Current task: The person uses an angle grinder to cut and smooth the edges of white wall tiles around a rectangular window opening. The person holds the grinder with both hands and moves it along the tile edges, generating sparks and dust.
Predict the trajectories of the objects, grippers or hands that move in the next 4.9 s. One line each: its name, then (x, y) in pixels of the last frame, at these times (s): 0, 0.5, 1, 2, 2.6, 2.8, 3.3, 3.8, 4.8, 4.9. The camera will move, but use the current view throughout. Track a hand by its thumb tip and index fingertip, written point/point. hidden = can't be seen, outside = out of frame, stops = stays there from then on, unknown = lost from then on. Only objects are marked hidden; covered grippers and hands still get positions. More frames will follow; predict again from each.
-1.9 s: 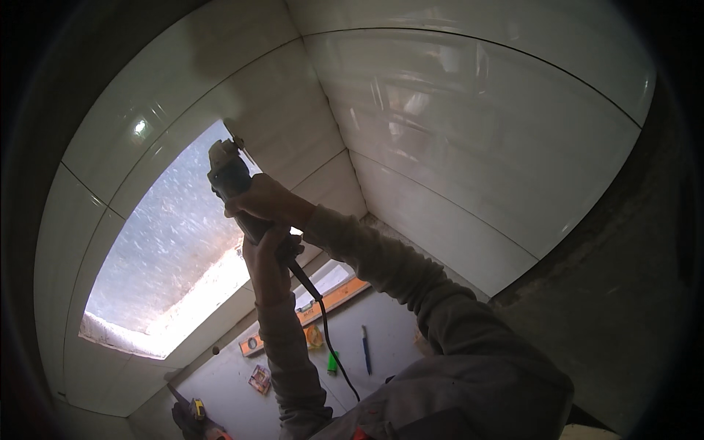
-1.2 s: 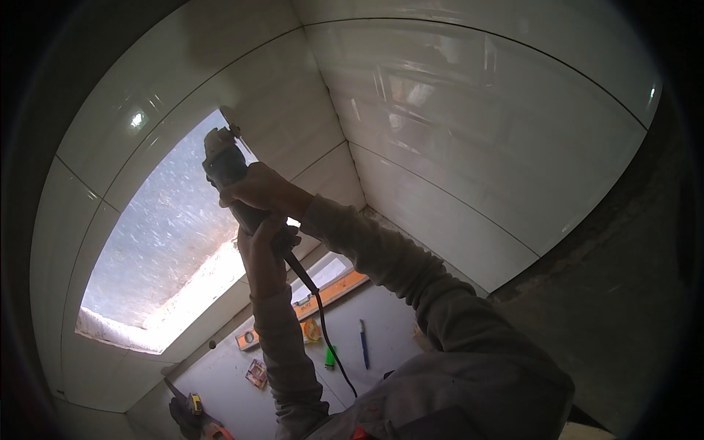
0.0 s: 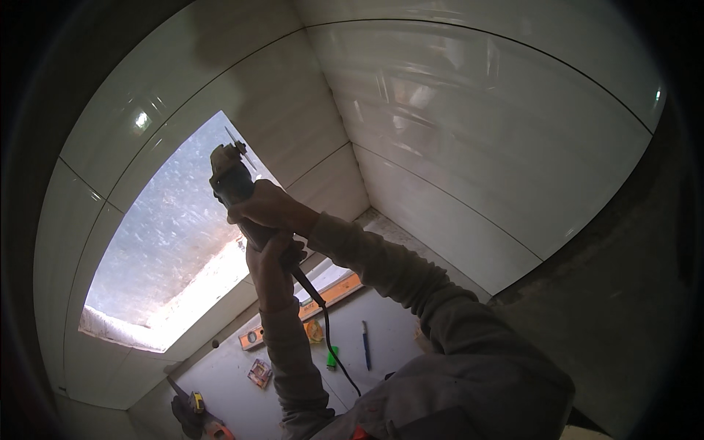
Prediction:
blue corded angle grinder: (240, 195) (235, 185) (232, 179) (246, 213) (266, 255) (268, 242) (279, 226) (297, 224) (337, 280) (343, 287)
left hand: (280, 230)/(279, 222) (272, 223)/(273, 214) (273, 219)/(271, 211) (286, 251)/(282, 240) (304, 290)/(298, 277) (310, 279)/(303, 267) (318, 258)/(310, 251) (342, 256)/(330, 250) outside/(209, 438) outside
right hand: (234, 220)/(243, 211) (227, 209)/(236, 201) (225, 207)/(238, 196) (239, 240)/(254, 229) (262, 278)/(274, 264) (266, 268)/(274, 251) (279, 251)/(280, 236) (298, 246)/(299, 233) (337, 299)/(338, 289) (341, 301)/(341, 293)

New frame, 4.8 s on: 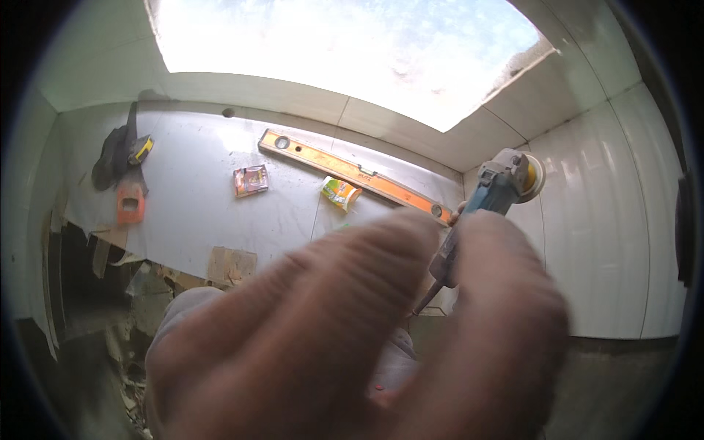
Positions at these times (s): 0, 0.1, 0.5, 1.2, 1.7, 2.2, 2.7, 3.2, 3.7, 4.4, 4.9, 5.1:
blue corded angle grinder: (488, 202) (483, 211) (482, 224) (485, 220) (449, 156) (445, 127) (463, 119) (470, 111) (472, 115) (473, 122) (484, 117) (487, 114)
left hand: (464, 335)/(509, 270) (457, 349)/(509, 294) (453, 391)/(509, 356) (473, 395)/(526, 358) (444, 228)/(425, 183) (451, 186)/(443, 169) (470, 177)/(457, 155) (476, 165)/(468, 145) (477, 170)/(468, 150) (486, 175)/(470, 146) (494, 170)/(476, 142) (496, 169)/(477, 138)
right hand: (481, 214)/(465, 205) (479, 218)/(464, 209) (476, 230)/(464, 216) (476, 226)/(470, 214) (432, 162)/(433, 147) (429, 135)/(426, 126) (444, 129)/(442, 122) (452, 117)/(447, 111) (456, 120)/(452, 116) (464, 127)/(458, 126) (477, 121)/(468, 118) (481, 119)/(472, 116)

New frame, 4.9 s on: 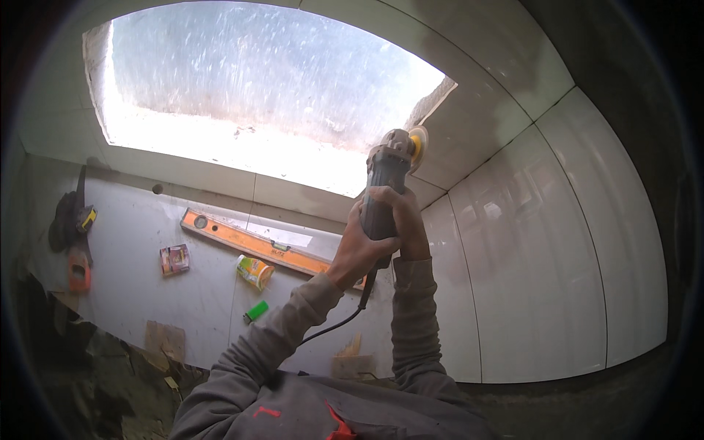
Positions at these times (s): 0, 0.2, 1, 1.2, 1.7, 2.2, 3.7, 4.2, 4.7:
blue corded angle grinder: (385, 183) (388, 179) (406, 155) (408, 148) (414, 138) (412, 144) (380, 198) (371, 206) (316, 238)
left hand: (397, 239)/(380, 209) (400, 238)/(382, 205) (418, 223)/(395, 186) (421, 216)/(396, 178) (428, 205)/(399, 168) (427, 210)/(396, 173) (394, 253)/(365, 215) (386, 259)/(361, 222) (335, 290)/(323, 265)
right hand: (376, 189)/(371, 185) (379, 186)/(374, 183) (396, 164)/(389, 164) (400, 157)/(392, 158) (407, 146)/(397, 148) (405, 152)/(398, 154) (372, 201)/(367, 203) (363, 212)/(360, 211) (301, 250)/(308, 238)

